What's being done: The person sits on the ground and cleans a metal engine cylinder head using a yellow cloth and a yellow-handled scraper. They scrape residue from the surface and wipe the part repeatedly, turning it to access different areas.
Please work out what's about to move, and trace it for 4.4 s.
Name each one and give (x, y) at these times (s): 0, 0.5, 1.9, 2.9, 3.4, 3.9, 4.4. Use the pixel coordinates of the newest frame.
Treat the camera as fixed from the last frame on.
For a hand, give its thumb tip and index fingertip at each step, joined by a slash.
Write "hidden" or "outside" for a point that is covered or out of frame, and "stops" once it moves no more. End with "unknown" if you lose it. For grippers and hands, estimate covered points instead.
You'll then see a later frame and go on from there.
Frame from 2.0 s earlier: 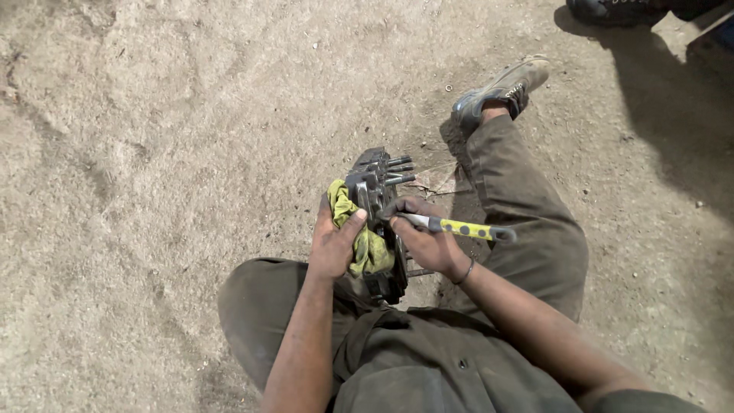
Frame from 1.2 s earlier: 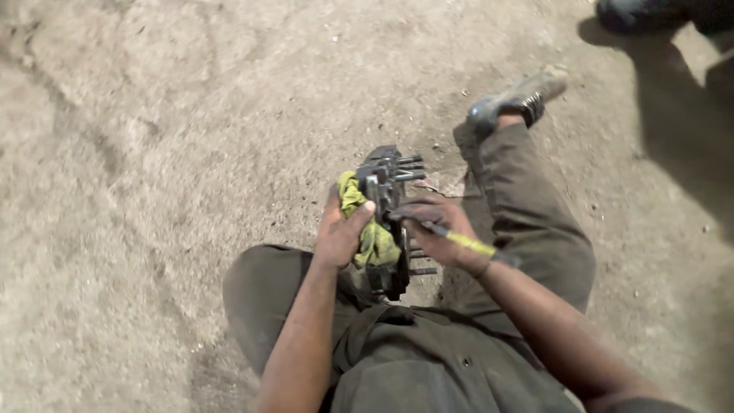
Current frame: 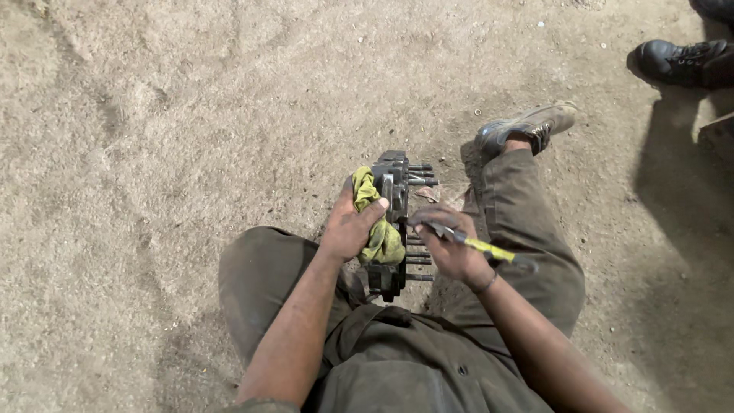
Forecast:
metal engine cylinder head: (391, 227) (392, 227) (392, 226) (390, 224) (387, 221) (391, 204) (383, 208)
yellow cloth: (377, 225) (378, 227) (375, 226) (372, 229) (358, 226) (350, 210) (344, 209)
yellow-handled scraper: (473, 243) (468, 246) (470, 232) (463, 231) (480, 233) (475, 250) (454, 257)
left hand: (385, 200)/(372, 173) (385, 202)/(376, 174) (384, 205)/(376, 181) (379, 204)/(372, 179) (363, 200)/(355, 179) (371, 217)/(330, 169) (363, 206)/(321, 168)
right hand: (419, 226)/(412, 219) (416, 227)/(408, 221) (416, 222)/(406, 217) (405, 229)/(398, 225) (432, 225)/(425, 220) (435, 237)/(429, 231) (426, 242)/(424, 232)

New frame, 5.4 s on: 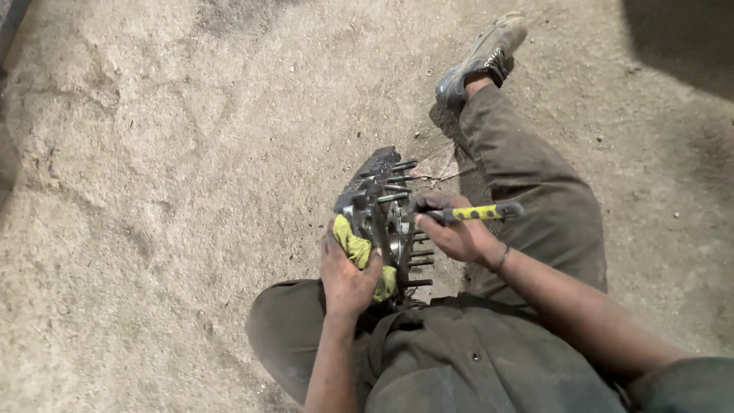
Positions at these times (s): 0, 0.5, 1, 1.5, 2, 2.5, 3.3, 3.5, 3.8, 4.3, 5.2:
metal engine cylinder head: (380, 225) (386, 232) (394, 236) (390, 237) (389, 236) (395, 233) stops
yellow cloth: (360, 252) (358, 240) (369, 239) (366, 237) (363, 236) (364, 238) (369, 244) (367, 245) (367, 247) (367, 250) (371, 245)
yellow-handled scraper: (461, 213) (464, 216) (468, 226) (460, 252) (470, 234) (451, 255) (469, 223) (477, 209) (475, 197) (469, 186) (484, 227)
left hand: (377, 254)/(333, 217) (369, 253)/(347, 197) (380, 255)/(362, 192) (374, 251)/(361, 193) (375, 251)/(362, 194) (377, 252)/(363, 196) (386, 243)/(359, 206) (380, 240)/(355, 211) (379, 242)/(353, 213) (379, 243)/(356, 214) (386, 244)/(363, 212)
right hand: (420, 219)/(414, 214) (420, 205)/(424, 196) (419, 207)/(419, 199) (419, 221)/(417, 218) (424, 211)/(424, 207) (412, 220)/(409, 217) (419, 214)/(418, 209) (427, 206)/(425, 204) (430, 197)/(428, 193) (428, 195)/(425, 189) (429, 214)/(425, 206)

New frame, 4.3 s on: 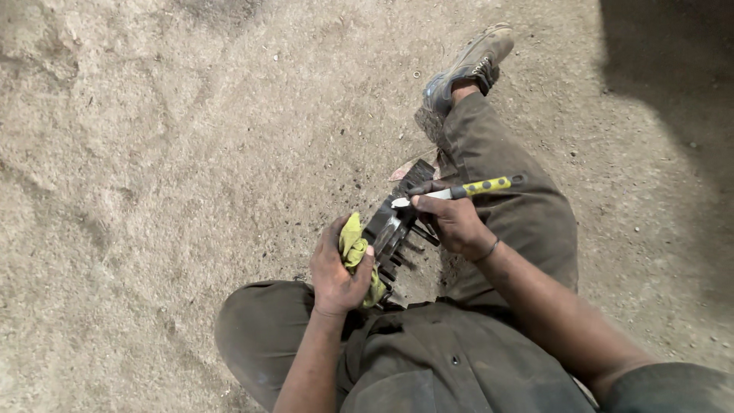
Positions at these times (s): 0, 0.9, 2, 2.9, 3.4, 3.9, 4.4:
yellow-handled scraper: (459, 192) (474, 233) (468, 242) (456, 236) (459, 231) stops
left hand: (369, 246)/(347, 215) (376, 247)/(353, 213) (388, 255)/(360, 226) (387, 252)/(363, 231) stops
right hand: (417, 199)/(415, 192) (421, 217)/(417, 210) (419, 218)/(416, 211) (410, 214)/(407, 207) (410, 214)/(407, 209) (411, 215)/(408, 210) (414, 216)/(410, 216)

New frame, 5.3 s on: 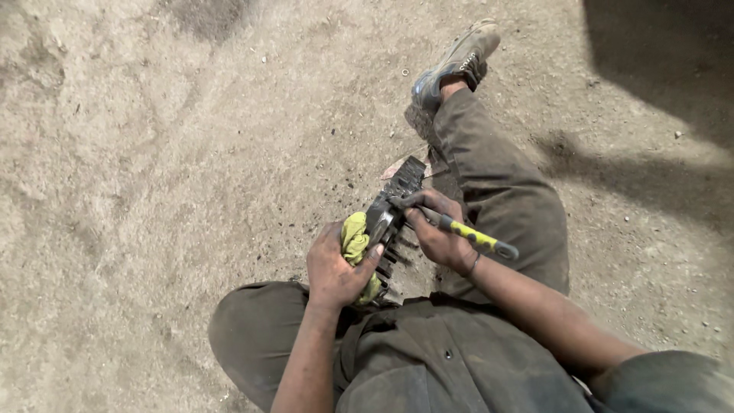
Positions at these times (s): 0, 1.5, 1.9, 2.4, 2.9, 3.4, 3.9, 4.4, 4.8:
metal engine cylinder head: (384, 228) (384, 227) (387, 228) (385, 229) (385, 230) (386, 227) (388, 231) (391, 243) (385, 242)
yellow cloth: (357, 245) (354, 244) (356, 247) (348, 251) (343, 254) (347, 252) (348, 260) (202, 282) (190, 294)
yellow-handled scraper: (458, 227) (459, 243) (461, 239) (460, 238) (464, 239) (463, 237) (496, 227) (476, 247) (479, 263)
left hand: (380, 248)/(355, 223) (380, 246)/(357, 222) (382, 247)/(356, 221) (383, 246)/(359, 221) (382, 247)/(357, 222) (382, 247)/(361, 223) (386, 248)/(357, 227) (254, 229)/(245, 219) (327, 191)/(319, 177)
right hand: (407, 212)/(403, 209) (408, 222)/(404, 216) (412, 215)/(409, 208) (414, 219)/(410, 212) (413, 223)/(412, 217) (414, 221)/(409, 220) (435, 211)/(429, 209) (442, 209)/(438, 194) (440, 222)/(438, 205)

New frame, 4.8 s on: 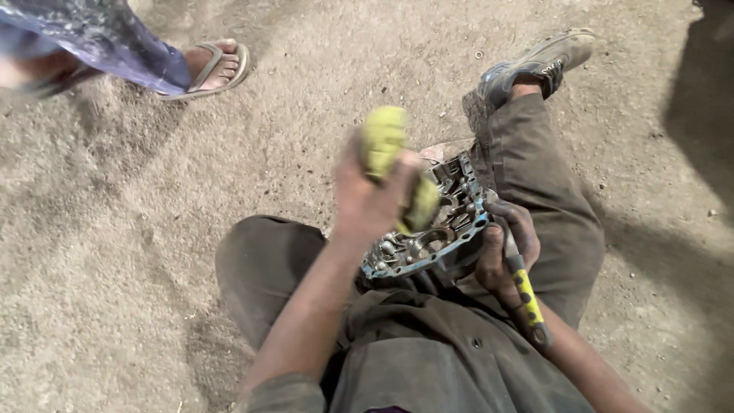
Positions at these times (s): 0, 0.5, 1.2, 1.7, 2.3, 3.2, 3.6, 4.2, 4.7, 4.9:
metal engine cylinder head: (430, 227) (425, 235) (435, 229) (418, 233) (408, 218) (266, 223) (265, 204) (258, 204) stops
yellow cloth: (397, 166) (387, 181) (325, 297) (339, 382) stops
yellow-handled scraper: (518, 275) (516, 276) (464, 211) (452, 197) (527, 212) (452, 229) (452, 226) (446, 218) stops
left hand: (411, 155)/(403, 140) (396, 170)/(384, 163) (332, 290)/(323, 267) (415, 239)/(387, 172) (409, 220)/(387, 194) (252, 195)/(221, 179) (249, 179)/(218, 152) (175, 161)/(169, 140) (141, 169)/(126, 144) (179, 179)/(165, 148)
right hand: (493, 225)/(495, 208) (480, 230)/(478, 217) (438, 184)/(435, 173) (427, 171)/(424, 162) (507, 179)/(507, 177) (440, 238)/(442, 241) (442, 232)/(444, 233) (437, 228)/(438, 230) (437, 228)/(437, 228) (435, 224)/(437, 221)

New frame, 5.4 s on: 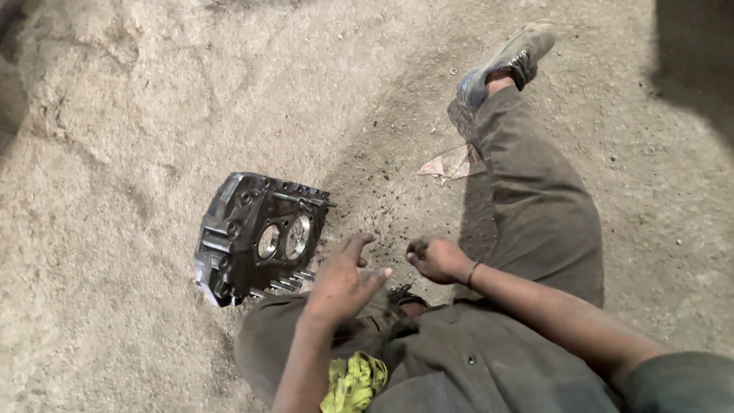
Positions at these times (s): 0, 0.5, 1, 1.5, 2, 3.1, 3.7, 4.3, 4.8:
yellow cloth: (353, 383) (353, 383) (353, 383) (353, 383) (348, 334) (472, 250) (488, 270) (353, 209) (307, 178)
yellow-handled scraper: (417, 247) (358, 238) (271, 204) (319, 210) (252, 207) (238, 200) (233, 195) (221, 203) (236, 215)
left hand: (391, 271)/(371, 235) (361, 240)/(359, 229) (270, 197)/(266, 194) (320, 208)/(318, 202) (230, 199)/(236, 194) (216, 197)/(229, 192) (209, 187)/(224, 183) (188, 194)/(210, 188) (202, 203)/(224, 194)
right hand: (406, 255)/(408, 253) (392, 256)/(389, 226) (376, 247)/(375, 210) (354, 305)/(346, 286) (378, 298)/(365, 290) (478, 241)/(477, 211) (496, 242)/(507, 208) (387, 189)/(380, 175) (324, 174)/(329, 176)

